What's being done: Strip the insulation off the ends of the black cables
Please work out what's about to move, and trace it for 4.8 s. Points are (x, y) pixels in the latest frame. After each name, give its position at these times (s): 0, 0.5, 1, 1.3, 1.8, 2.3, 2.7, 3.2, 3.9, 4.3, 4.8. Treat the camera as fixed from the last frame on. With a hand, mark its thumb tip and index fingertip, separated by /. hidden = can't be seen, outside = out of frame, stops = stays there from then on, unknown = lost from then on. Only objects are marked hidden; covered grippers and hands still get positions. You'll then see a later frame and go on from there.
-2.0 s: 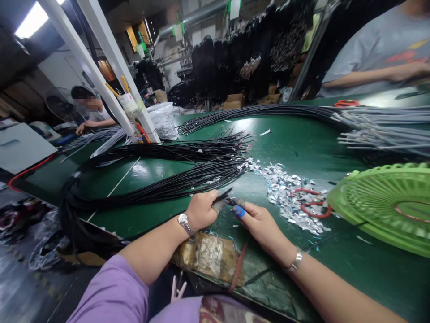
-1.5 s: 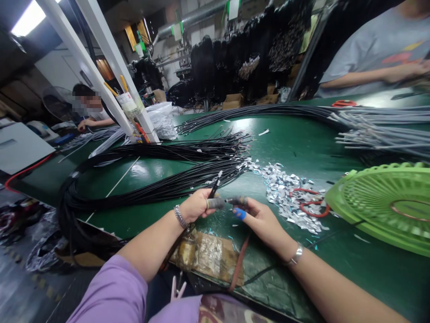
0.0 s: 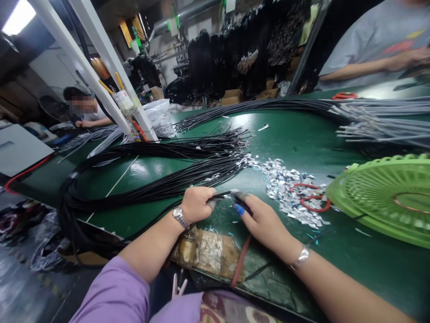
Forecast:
small bunch of black cables: (217, 196) (223, 203) (227, 206) (228, 208) (213, 188) (222, 197) (222, 201) (219, 202) (217, 189) (221, 195) (218, 191)
small black snips with red strap: (242, 205) (241, 212) (237, 210) (236, 211) (249, 201) (245, 205) (243, 206) (240, 206) (248, 199) (248, 202) (243, 199)
left hand: (213, 200)/(212, 203) (213, 205)/(215, 206) (213, 208)/(217, 208) (213, 209)/(217, 208) (227, 199)/(217, 203) (233, 206)/(222, 211) (222, 208)/(218, 210) (229, 218)/(220, 217) (230, 198)/(220, 201) (227, 203)/(223, 206) (232, 198)/(221, 204)
right hand: (236, 205)/(234, 207) (241, 212)/(234, 213) (242, 215)/(229, 210) (240, 215)/(230, 218) (237, 203)/(232, 197) (236, 205)/(233, 197) (232, 209)/(233, 200) (232, 216)/(231, 207) (232, 200)/(234, 195) (230, 205)/(235, 198) (233, 199)/(234, 204)

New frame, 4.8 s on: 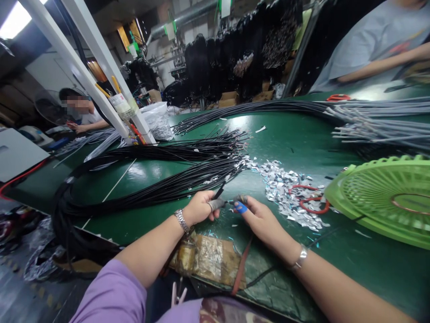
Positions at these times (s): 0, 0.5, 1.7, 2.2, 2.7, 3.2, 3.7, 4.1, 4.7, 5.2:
small bunch of black cables: (217, 195) (219, 202) (216, 198) (213, 198) (213, 199) (218, 201) (215, 199) (215, 198) (221, 205) (218, 201)
small black snips with red strap: (242, 203) (242, 208) (246, 207) (250, 199) (237, 211) (236, 212) (234, 212) (234, 209) (238, 215) (246, 205)
left hand: (231, 201)/(220, 208) (233, 217)/(222, 219) (233, 210)/(224, 213) (224, 204)/(217, 209) (221, 203)/(216, 208) (221, 206)/(216, 210) (222, 204)/(217, 209) (223, 203)/(217, 209) (221, 210)/(217, 213) (223, 207)/(219, 210)
right hand: (232, 202)/(233, 208) (229, 211)/(230, 215) (230, 203)/(231, 207) (239, 199)/(235, 196) (232, 211)/(231, 216) (229, 212)/(230, 218) (229, 213)/(228, 218) (230, 210)/(230, 216) (227, 213)/(224, 210) (235, 198)/(234, 206)

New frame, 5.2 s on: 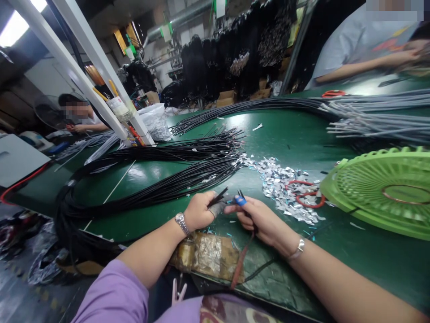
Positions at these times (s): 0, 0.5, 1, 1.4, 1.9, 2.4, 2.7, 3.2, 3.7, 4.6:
small bunch of black cables: (216, 199) (220, 202) (220, 202) (219, 205) (222, 207) (217, 200) (220, 204) (215, 199) (220, 202) (218, 199)
small black snips with red strap: (243, 202) (236, 207) (242, 201) (242, 205) (240, 207) (244, 206) (245, 202) (247, 197) (246, 200) (241, 200)
left hand: (222, 204)/(217, 208) (223, 210)/(218, 212) (222, 209)/(217, 213) (223, 213)/(219, 216) (223, 215)/(219, 217) (222, 206)/(216, 210) (229, 214)/(221, 216) (223, 206)/(216, 210) (228, 210)/(220, 213) (226, 206)/(218, 210)
right hand: (232, 195)/(232, 203) (220, 210)/(227, 210) (226, 202)/(228, 202) (227, 202)/(232, 206) (225, 205)/(230, 208) (229, 207)/(231, 205) (228, 206)/(235, 212) (232, 196)/(235, 202) (230, 205)/(237, 209) (229, 201)/(241, 205)

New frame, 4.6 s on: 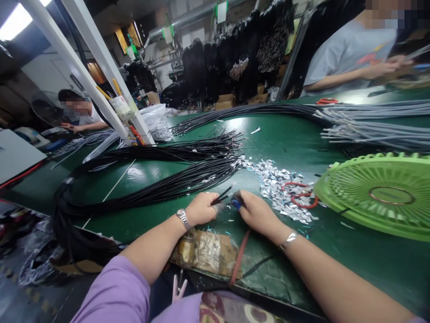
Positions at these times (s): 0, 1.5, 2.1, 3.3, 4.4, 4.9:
small black snips with red strap: (240, 200) (252, 193) (266, 192) (246, 199) stops
right hand: (229, 201)/(240, 205) (236, 194)/(237, 195) (242, 190)/(248, 193) (232, 199)/(232, 205) (231, 202)/(231, 206) (228, 197)/(229, 206)

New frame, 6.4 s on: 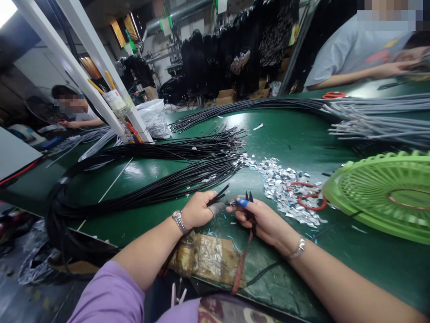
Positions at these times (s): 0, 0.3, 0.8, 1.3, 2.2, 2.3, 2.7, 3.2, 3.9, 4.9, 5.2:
small bunch of black cables: (216, 199) (217, 199) (217, 199) (216, 198) (219, 203) (217, 200) (216, 198) (220, 203) (221, 207) stops
small black snips with red strap: (249, 201) (249, 201) (248, 202) (249, 202) (245, 204) (245, 203) (253, 199) (251, 200) (244, 209) (240, 219) (248, 213)
left hand: (223, 205)/(216, 209) (223, 205)/(215, 210) (223, 206)/(214, 209) (223, 205)/(216, 209) (223, 209)/(217, 212) (223, 206)/(218, 211) (226, 205)/(219, 210) (225, 209)/(219, 212) (229, 215)/(217, 217) (227, 221)/(218, 217) (225, 213)/(216, 213)
right hand: (233, 200)/(232, 203) (233, 200)/(232, 204) (231, 204)/(229, 208) (232, 205)/(229, 207) (227, 208)/(230, 209) (228, 207)/(229, 206) (231, 203)/(231, 195) (233, 206)/(234, 200) (231, 212)/(232, 210) (246, 223)/(229, 223) (238, 213)/(237, 218)

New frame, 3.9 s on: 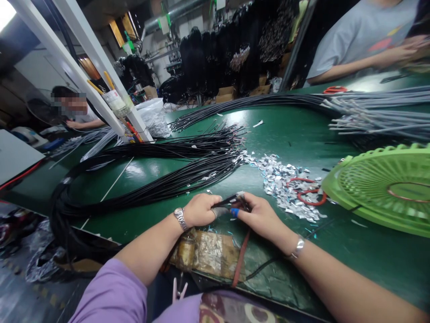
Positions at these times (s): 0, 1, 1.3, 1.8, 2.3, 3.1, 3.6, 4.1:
small bunch of black cables: (221, 204) (217, 201) (218, 203) (215, 194) (221, 209) (217, 203) (197, 195) outside
small black snips with red strap: (244, 205) (239, 215) (248, 209) (243, 207) (241, 220) (238, 212) (247, 192) (248, 210)
left hand: (229, 211)/(217, 213) (227, 217)/(219, 214) (225, 209)/(216, 210) (232, 204)/(222, 210) (233, 231)/(224, 227) (230, 223)/(216, 219) (214, 216)/(206, 213) outside
right hand: (230, 209)/(232, 207) (245, 219)/(228, 220) (238, 209)/(237, 215) (229, 210)/(235, 214) (232, 232)/(235, 229) (227, 216)/(235, 220) (233, 193)/(238, 200) (238, 213)/(245, 221)

